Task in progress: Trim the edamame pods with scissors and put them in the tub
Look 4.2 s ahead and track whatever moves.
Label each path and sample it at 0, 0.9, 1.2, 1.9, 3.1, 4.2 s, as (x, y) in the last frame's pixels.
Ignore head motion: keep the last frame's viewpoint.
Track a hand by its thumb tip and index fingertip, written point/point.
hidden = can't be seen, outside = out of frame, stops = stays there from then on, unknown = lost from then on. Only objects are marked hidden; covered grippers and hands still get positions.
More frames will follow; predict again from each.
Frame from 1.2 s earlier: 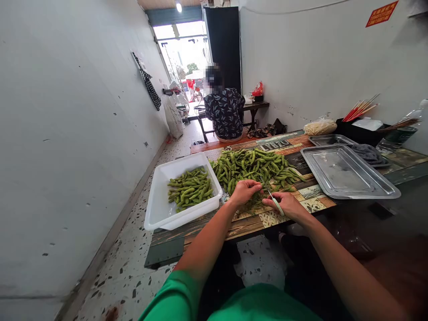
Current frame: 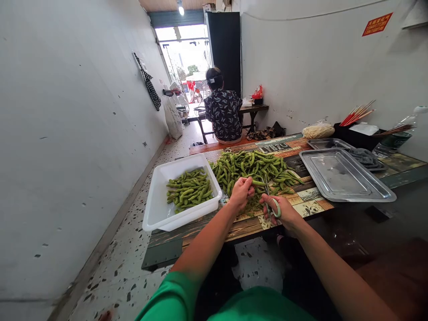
green edamame pod: (257, 184) (243, 190) hidden hidden hidden hidden
left hand: (253, 174)/(251, 182) (245, 172)/(245, 174) (247, 187)/(252, 186) (255, 179)/(253, 182) (259, 186)/(255, 185) (248, 191)/(249, 188)

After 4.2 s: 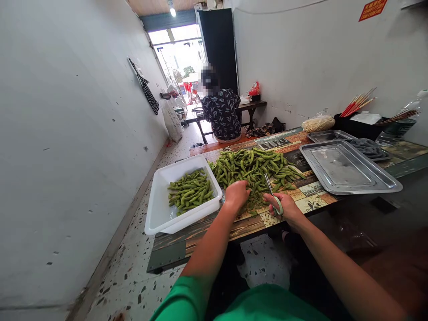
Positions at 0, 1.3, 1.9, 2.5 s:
left hand: (249, 189)/(250, 186) (252, 175)/(247, 179) (259, 178)/(251, 183) (191, 170)/(183, 163)

